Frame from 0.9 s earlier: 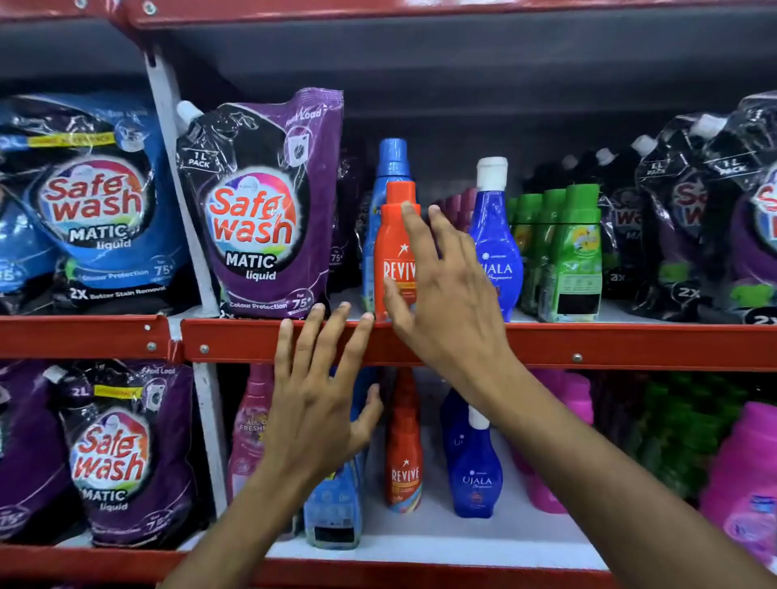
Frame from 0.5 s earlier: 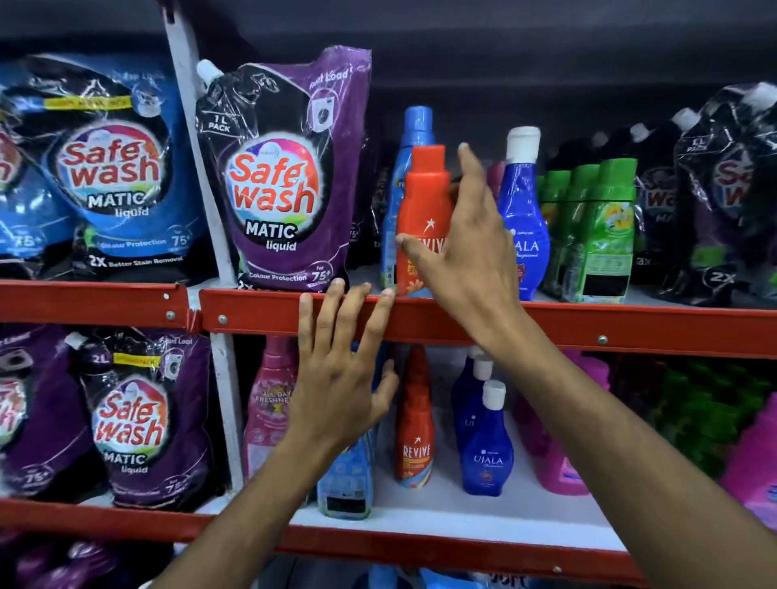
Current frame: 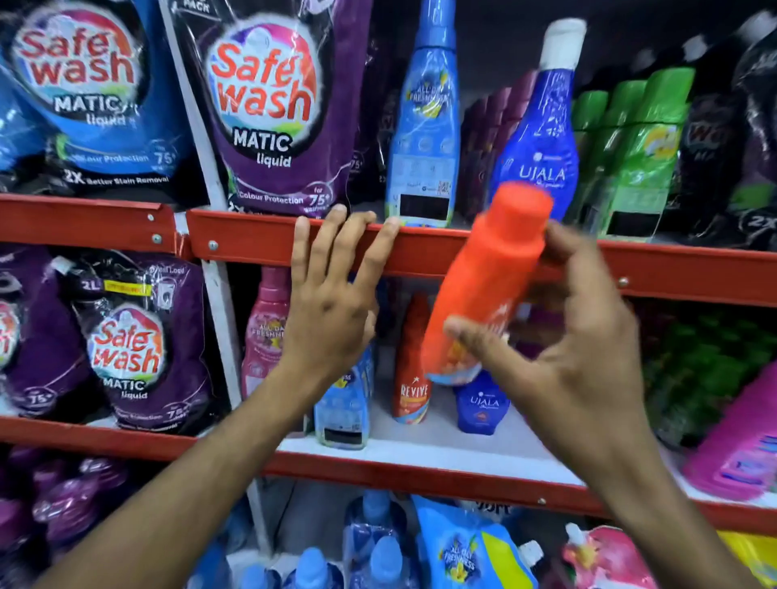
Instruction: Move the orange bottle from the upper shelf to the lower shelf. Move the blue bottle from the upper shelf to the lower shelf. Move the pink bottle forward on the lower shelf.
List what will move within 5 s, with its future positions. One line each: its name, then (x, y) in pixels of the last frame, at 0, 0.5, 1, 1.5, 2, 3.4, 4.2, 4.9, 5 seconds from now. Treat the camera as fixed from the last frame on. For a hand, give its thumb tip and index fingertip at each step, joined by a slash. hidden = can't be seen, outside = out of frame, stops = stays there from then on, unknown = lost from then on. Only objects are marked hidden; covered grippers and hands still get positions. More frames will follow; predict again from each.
orange Revive bottle: (486, 285) (422, 401) (417, 409) stops
blue Ujala bottle with white cap: (541, 140) (541, 140) (541, 140) (541, 140) (541, 141) (503, 408) stops
pink Vanish bottle: (742, 437) (742, 437) (742, 437) (742, 437) (742, 437) (742, 437) (742, 437) (758, 420) (756, 416)
left hand: (360, 294)/(384, 213) (352, 287)/(382, 212) (356, 297)/(383, 212) (437, 309)/(439, 217) (428, 309)/(460, 222) (442, 295)/(460, 219) (502, 366)/(509, 286) (545, 550)/(565, 476) (544, 550)/(563, 477)
right hand: (450, 319)/(520, 224) (403, 416)/(439, 369) (412, 403)/(451, 354) (535, 219)/(570, 137) (488, 190)/(581, 74) (470, 437)/(520, 387) (519, 446)/(558, 402) (697, 454)/outside (703, 453)/outside

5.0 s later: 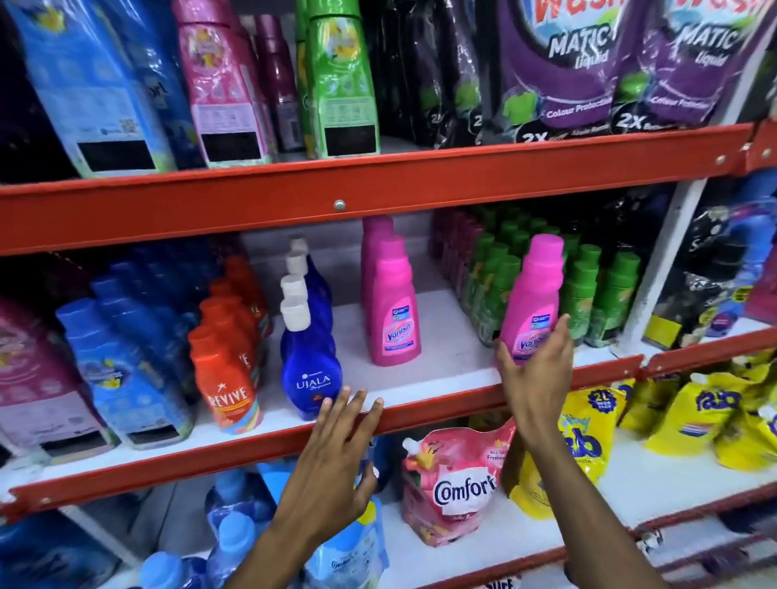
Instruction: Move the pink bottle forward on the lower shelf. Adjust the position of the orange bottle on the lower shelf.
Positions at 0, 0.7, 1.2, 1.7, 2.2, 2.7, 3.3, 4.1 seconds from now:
pink Vanish bottle: (533, 301) (413, 325) (405, 327) stops
left hand: (371, 472)/(380, 403) (372, 466)/(368, 401) (351, 469)/(359, 409) (229, 453)/(235, 433) (221, 424)/(197, 393) (218, 421)/(209, 392) (208, 427)/(195, 404) (300, 399)/(288, 377)
right hand: (500, 344)/(565, 320) (384, 363)/(437, 327) (376, 371)/(437, 333) (278, 401)/(285, 370) (252, 414)/(242, 387) (250, 409)/(246, 386) (245, 417)/(255, 392) (338, 392)/(336, 369)

